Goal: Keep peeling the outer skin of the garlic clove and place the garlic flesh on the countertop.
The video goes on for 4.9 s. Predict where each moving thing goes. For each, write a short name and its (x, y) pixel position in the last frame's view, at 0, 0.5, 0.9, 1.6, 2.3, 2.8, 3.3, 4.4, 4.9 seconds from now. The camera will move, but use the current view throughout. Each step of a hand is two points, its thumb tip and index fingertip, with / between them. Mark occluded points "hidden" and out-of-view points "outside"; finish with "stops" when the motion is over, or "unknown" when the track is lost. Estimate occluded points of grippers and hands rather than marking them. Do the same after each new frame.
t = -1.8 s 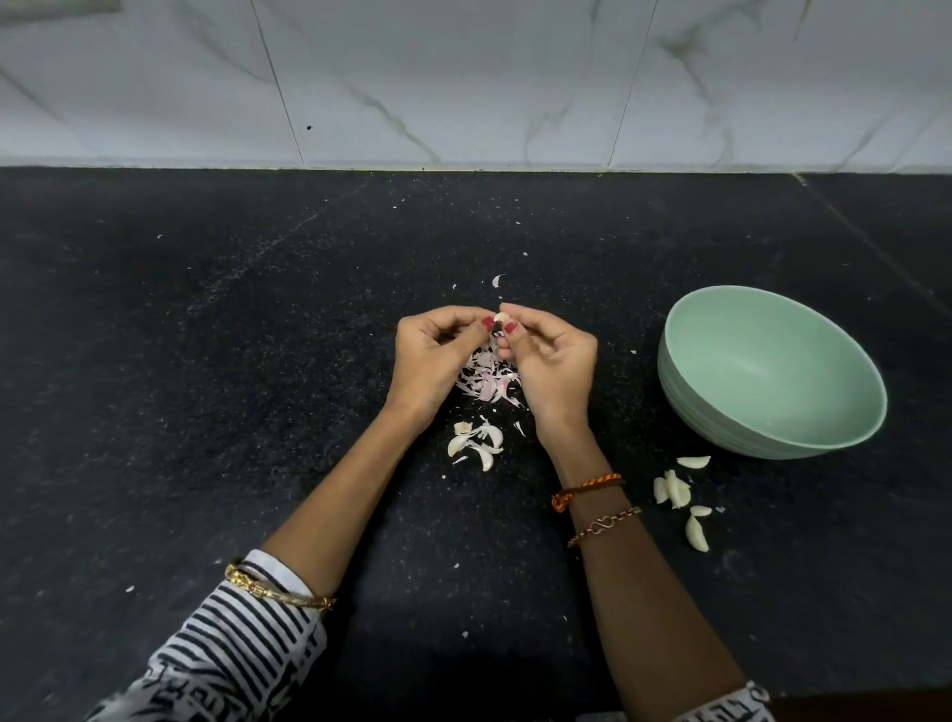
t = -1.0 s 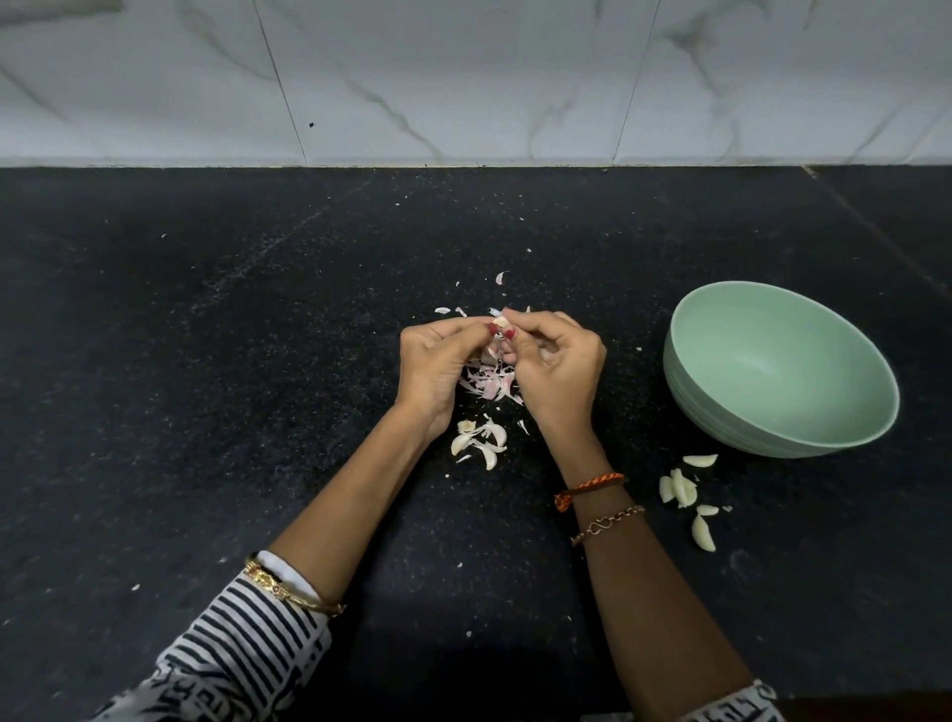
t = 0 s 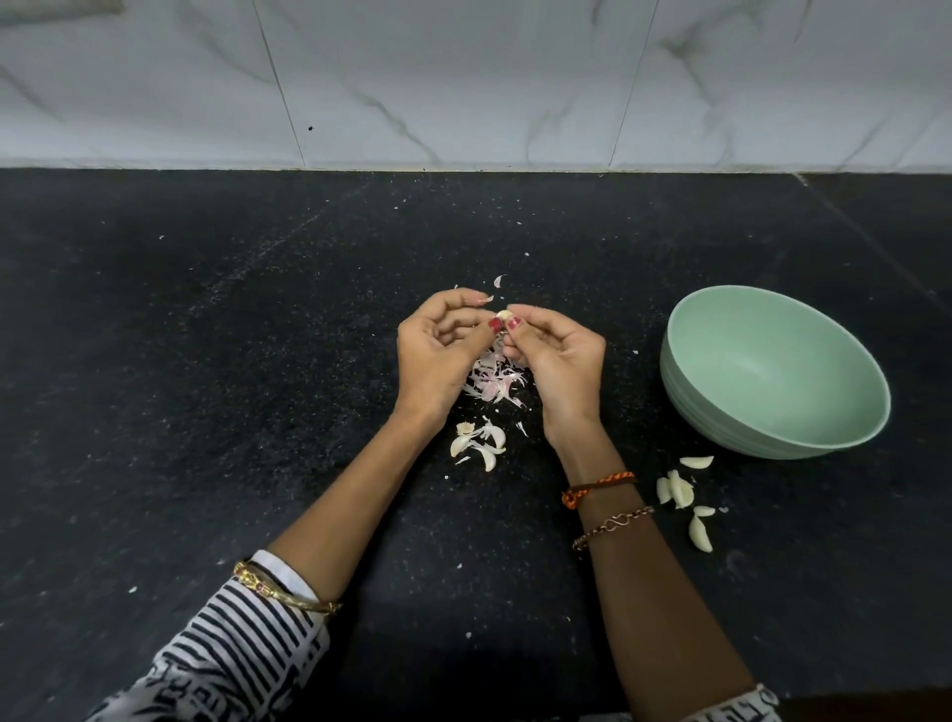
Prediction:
garlic clove: (504, 317) (499, 323) (501, 323) (508, 327) (498, 330) (504, 317) (499, 328) (500, 336) (505, 329)
left hand: (496, 322)/(487, 300) (496, 324)/(488, 311) (497, 321)/(487, 294) (501, 327)/(502, 311) (490, 337)/(479, 329) (474, 313)/(482, 313) (492, 321)/(495, 318) (492, 334)/(497, 330) (489, 327)/(492, 300)
right hand: (511, 324)/(507, 307) (505, 328)/(501, 315) (500, 328)/(500, 318) (512, 330)/(505, 315) (500, 334)/(495, 319) (507, 326)/(496, 313) (503, 334)/(496, 322) stops

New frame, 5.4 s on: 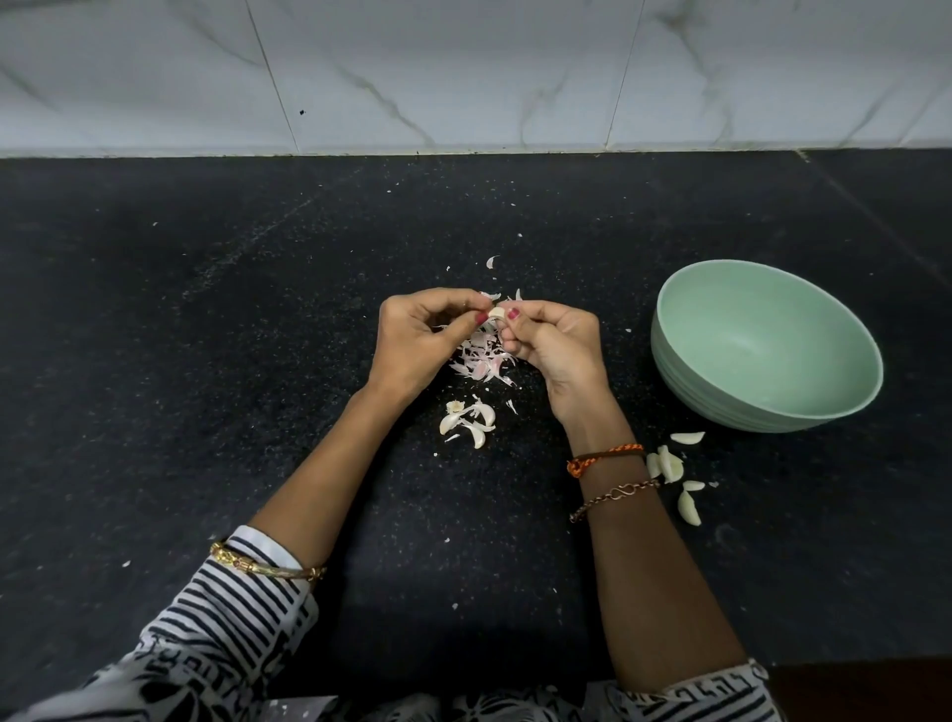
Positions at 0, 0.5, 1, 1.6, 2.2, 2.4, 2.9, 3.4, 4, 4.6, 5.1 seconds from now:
right hand: (503, 317)/(493, 311) (504, 319)/(491, 314) (491, 324)/(482, 316) (486, 320)/(486, 304) (486, 317)/(490, 307) (485, 313)/(491, 303) (483, 318)/(480, 299) (483, 318)/(483, 300) (481, 319)/(485, 305) (502, 303)/(492, 297) (497, 307)/(493, 301)

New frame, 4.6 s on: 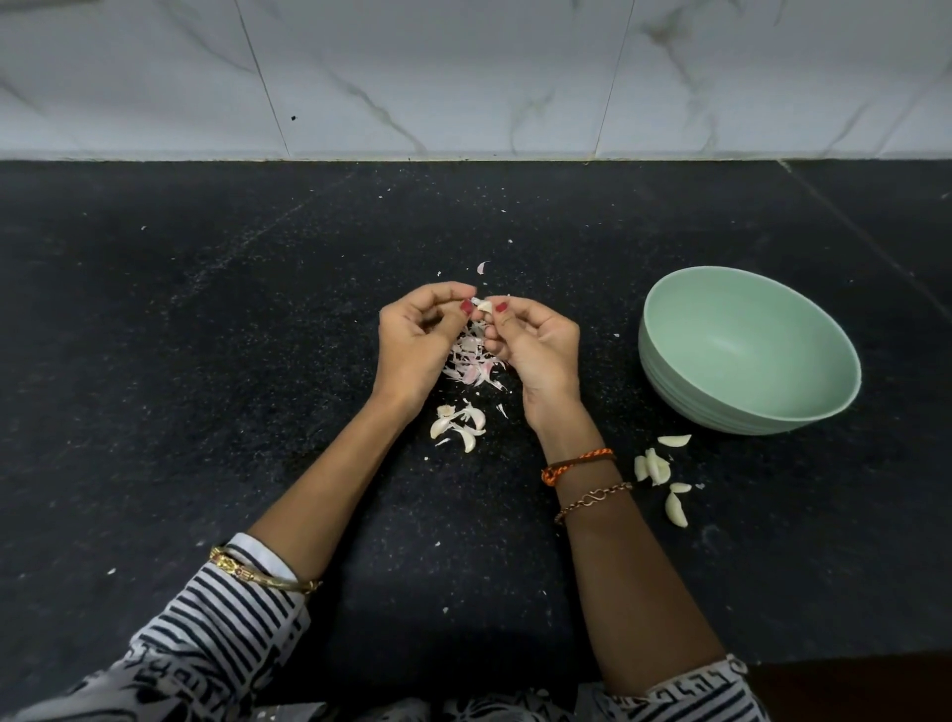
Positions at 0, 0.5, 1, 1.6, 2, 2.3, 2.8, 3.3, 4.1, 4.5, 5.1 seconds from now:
left hand: (467, 308)/(475, 290) (480, 313)/(478, 295) (478, 316)/(474, 299) (485, 306)/(483, 289) (485, 307)/(482, 286) (480, 309)/(473, 288) (475, 308)/(465, 283) (475, 305)/(486, 301) (471, 306)/(478, 310) (460, 291)/(459, 298) (469, 306)/(473, 301)
right hand: (493, 308)/(482, 302) (487, 312)/(483, 306) (486, 304)/(485, 299) (497, 291)/(490, 294) (498, 296)/(488, 294) (493, 299)/(489, 296) (485, 301)/(485, 293) (499, 307)/(487, 296) (483, 310)/(473, 309) (484, 314)/(480, 301) (469, 322)/(471, 306)

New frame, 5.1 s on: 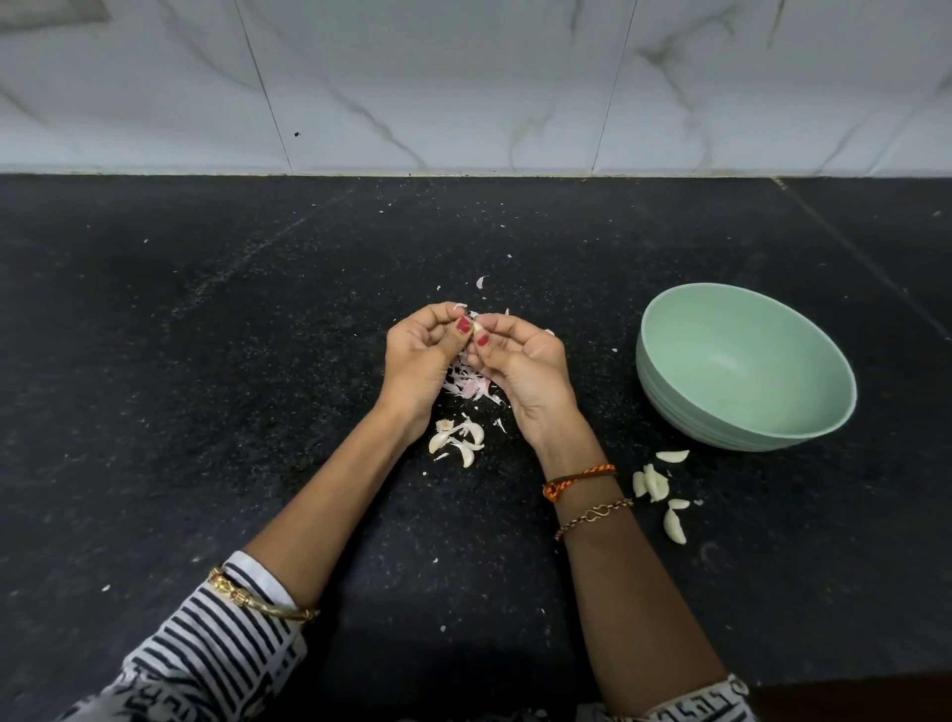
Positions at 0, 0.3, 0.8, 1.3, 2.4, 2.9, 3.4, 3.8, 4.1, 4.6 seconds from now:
garlic clove: (478, 329) (479, 325) (477, 323) (494, 319) (479, 322) (517, 308) (481, 326) (473, 332) (472, 337) (479, 325)
left hand: (469, 321)/(472, 316) (472, 324)/(469, 314) (468, 324)/(463, 316) (473, 319)/(471, 319) (469, 319)/(457, 298) (495, 323)/(497, 319) (471, 325)/(472, 302) (473, 326)/(463, 304) (465, 330)/(451, 294) (460, 309)/(466, 314)
right hand: (468, 337)/(470, 322) (471, 337)/(471, 321) (474, 333)/(475, 322) (487, 331)/(490, 315) (473, 332)/(476, 318) (513, 313)/(512, 303) (490, 321)/(487, 319) (479, 322)/(478, 326) (480, 325)/(475, 335) (489, 323)/(477, 315)

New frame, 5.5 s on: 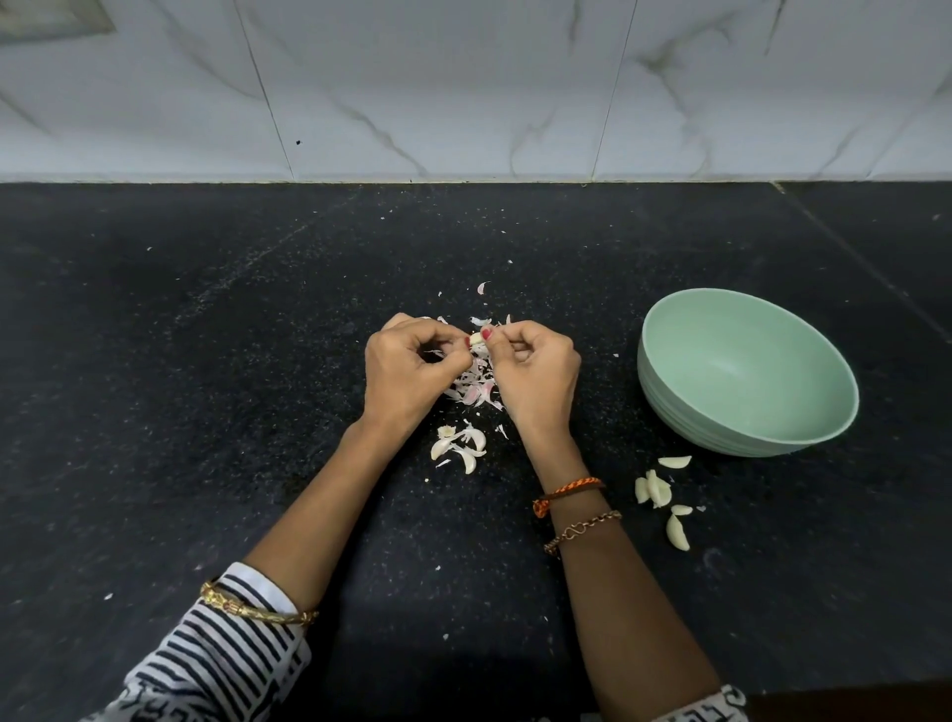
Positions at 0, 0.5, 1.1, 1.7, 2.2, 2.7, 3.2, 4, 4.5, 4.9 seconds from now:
left hand: (466, 338)/(471, 340) (454, 323)/(458, 354) (473, 334)/(479, 333) (474, 346)/(468, 356) (463, 344)/(468, 348) (460, 332)/(459, 348) (458, 312)/(451, 353) (467, 345)/(470, 355) (454, 310)/(453, 351) (474, 328)/(478, 322)

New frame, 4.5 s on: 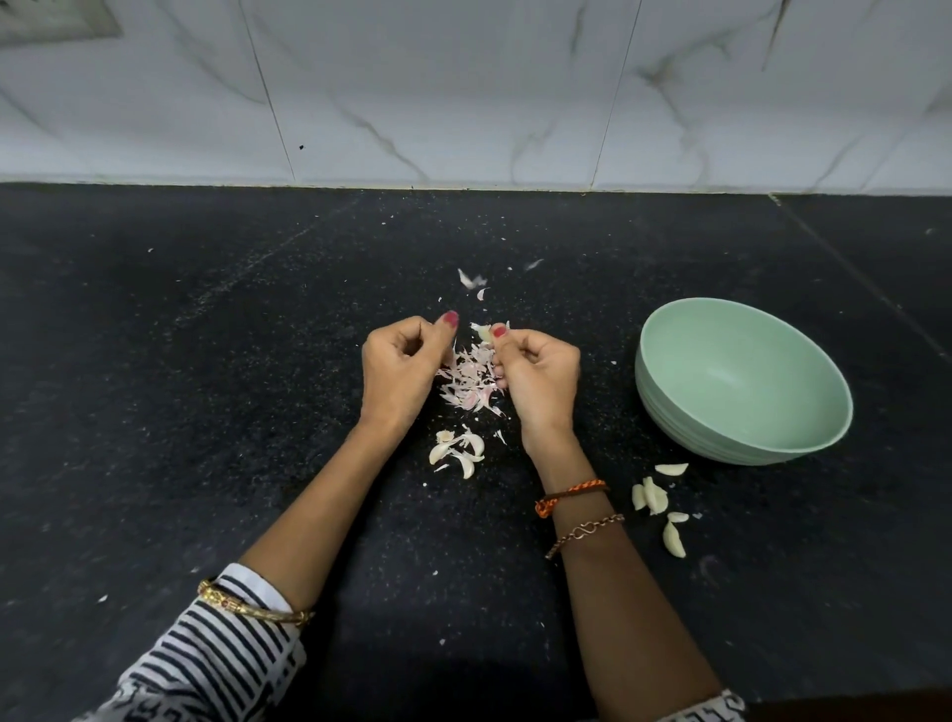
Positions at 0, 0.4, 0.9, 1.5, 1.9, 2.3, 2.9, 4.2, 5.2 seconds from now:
garlic clove: (485, 333) (484, 341) (467, 333) (471, 338) (467, 327) (480, 335) (505, 333) (497, 339) (497, 337)
left hand: (454, 315)/(453, 356) (474, 334)/(478, 327) (461, 329)/(464, 314) (465, 321)/(474, 334) (453, 309)/(453, 340) (476, 316)/(476, 351) (491, 327)/(492, 315) (481, 326)/(480, 351) (482, 330)/(469, 370)
right hand: (493, 327)/(484, 344) (489, 333)/(479, 354) (517, 337)/(503, 316) (477, 329)/(473, 319) (485, 345)/(474, 331) (481, 328)/(478, 335) (518, 317)/(503, 344) (502, 317)/(490, 343) (507, 329)/(498, 321)

